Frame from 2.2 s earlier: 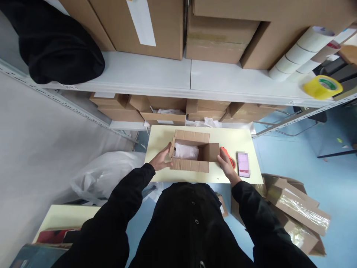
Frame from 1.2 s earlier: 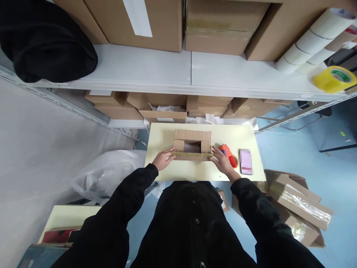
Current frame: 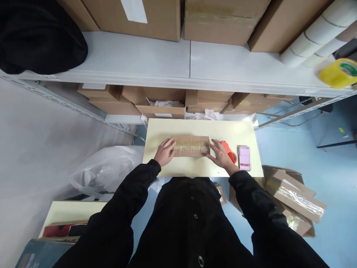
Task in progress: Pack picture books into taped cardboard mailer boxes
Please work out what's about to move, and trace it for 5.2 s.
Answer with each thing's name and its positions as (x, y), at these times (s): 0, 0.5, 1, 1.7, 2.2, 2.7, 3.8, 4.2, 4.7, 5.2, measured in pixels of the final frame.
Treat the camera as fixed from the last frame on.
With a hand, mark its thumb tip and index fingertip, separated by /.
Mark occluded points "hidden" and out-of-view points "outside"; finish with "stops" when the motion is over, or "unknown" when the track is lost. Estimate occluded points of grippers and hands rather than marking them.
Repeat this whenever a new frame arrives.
orange and blue tape dispenser: (229, 152) (226, 151) (216, 148) (194, 141) (194, 142) (201, 144) (199, 146) (226, 143) (233, 145) (232, 146)
left hand: (174, 151)/(178, 142) (174, 152)/(177, 142) (176, 154)/(178, 144) (174, 142)/(175, 138) (182, 142)/(178, 138) (168, 146)/(161, 141) (187, 164)/(181, 140) (185, 161)/(182, 140) stops
right hand: (208, 155)/(208, 144) (220, 158)/(224, 155) unknown

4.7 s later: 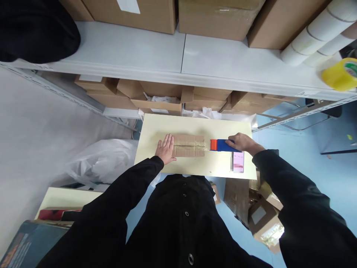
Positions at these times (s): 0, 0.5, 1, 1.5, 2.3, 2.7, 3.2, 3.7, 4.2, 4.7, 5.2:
small cardboard mailer box with white label: (187, 146) (187, 145) (187, 144) (184, 145) (185, 145) (184, 149) (179, 152) (181, 149) stops
orange and blue tape dispenser: (224, 145) (222, 145) (212, 152) (223, 145) (219, 151) (219, 151) (219, 151) (219, 151) (224, 147) (225, 148) (227, 153)
left hand: (176, 159)/(174, 137) (176, 159)/(174, 137) (177, 161)/(173, 136) (170, 160)/(164, 140) (169, 158)/(168, 143) (167, 149)/(168, 146) (164, 144)/(162, 152) (167, 141)/(166, 147) (165, 136)/(162, 134) (203, 137)/(203, 132) (220, 144)/(216, 146)
right hand: (225, 141)/(231, 144) (221, 143)/(228, 145) (211, 148)/(217, 151) (223, 154)/(223, 152) (207, 158)/(209, 147) (201, 149)/(200, 142) (194, 149)/(193, 145) (197, 147)/(197, 141) (212, 154)/(213, 149) (217, 159)/(216, 158) (223, 168)/(221, 167)

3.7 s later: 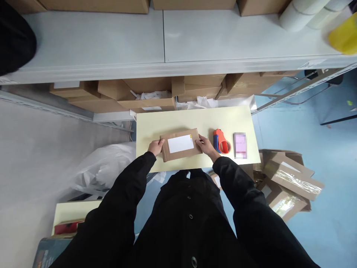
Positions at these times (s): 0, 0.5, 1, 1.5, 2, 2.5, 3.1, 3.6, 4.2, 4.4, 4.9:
small cardboard mailer box with white label: (181, 144) (181, 145) (181, 145) (181, 145) (181, 145) (179, 146) (178, 147) (179, 148) (175, 152) (176, 152) (179, 149)
orange and blue tape dispenser: (221, 142) (225, 137) (226, 138) (229, 143) (230, 139) (227, 152) (223, 151) (221, 153) (220, 153) (218, 144) (229, 146)
left hand: (165, 139)/(165, 145) (162, 135)/(158, 133) (202, 129)/(201, 124) (220, 135)/(216, 137) (209, 131)/(205, 131) (197, 135)/(195, 132) (196, 136)/(196, 133) (196, 133)/(197, 131) (191, 148)/(190, 142) (190, 141)/(185, 137) (190, 135)/(182, 134)
right hand: (197, 141)/(197, 134) (213, 145)/(214, 140) (219, 148)/(218, 147) (227, 158)/(224, 157) (229, 144)/(224, 153) (219, 152)/(219, 160) (215, 151)/(216, 160) (213, 152)/(215, 161) (216, 151)/(213, 155) (215, 141)/(213, 145) (226, 142)/(227, 146)

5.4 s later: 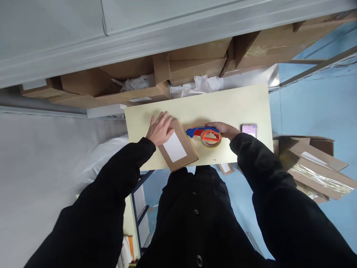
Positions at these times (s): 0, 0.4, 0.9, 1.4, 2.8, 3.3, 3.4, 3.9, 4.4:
small cardboard mailer box with white label: (177, 144) (178, 147) (178, 147) (169, 139) (167, 144) (172, 146) (172, 148) (173, 145) (168, 143)
orange and blue tape dispenser: (205, 136) (213, 136) (231, 162) hidden (226, 154) (200, 145) (201, 145) (209, 147) (212, 156)
left hand: (174, 130)/(172, 119) (183, 144)/(188, 127) (181, 140)/(185, 123) (166, 133)/(156, 120) (170, 133)/(168, 121) (169, 141)/(167, 127) (174, 152)/(183, 135) (176, 148)/(180, 129) (168, 142)/(156, 126)
right hand: (205, 125)/(205, 128) (213, 128)/(212, 132) (230, 151)/(229, 156) unknown

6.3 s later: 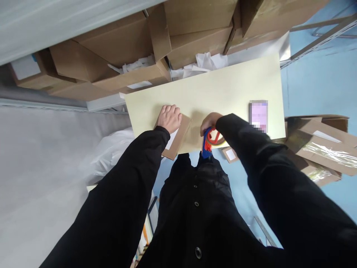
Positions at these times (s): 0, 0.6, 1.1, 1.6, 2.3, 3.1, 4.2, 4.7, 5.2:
small cardboard mailer box with white label: (173, 135) (171, 138) (174, 132) (177, 129) (177, 130) (183, 132) (206, 130) stops
orange and blue tape dispenser: hidden (235, 117) (326, 21) hidden outside stops
left hand: (181, 116)/(180, 113) (167, 120)/(161, 109) (167, 133)/(162, 129) (171, 131)/(158, 121) (176, 136)/(170, 123) (165, 144)/(168, 141) (187, 139)/(181, 128) (186, 135)/(182, 129) (187, 136)/(183, 134)

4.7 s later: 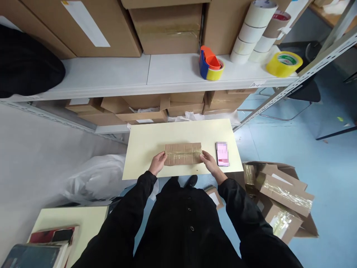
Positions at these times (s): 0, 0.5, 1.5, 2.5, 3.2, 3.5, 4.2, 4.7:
small cardboard mailer box with white label: (183, 154) (182, 154) (346, 191) hidden hidden hidden hidden hidden
left hand: (168, 156)/(166, 153) (169, 157)/(167, 156) (311, 182)/(311, 176) (139, 195)/(139, 189) outside outside outside outside

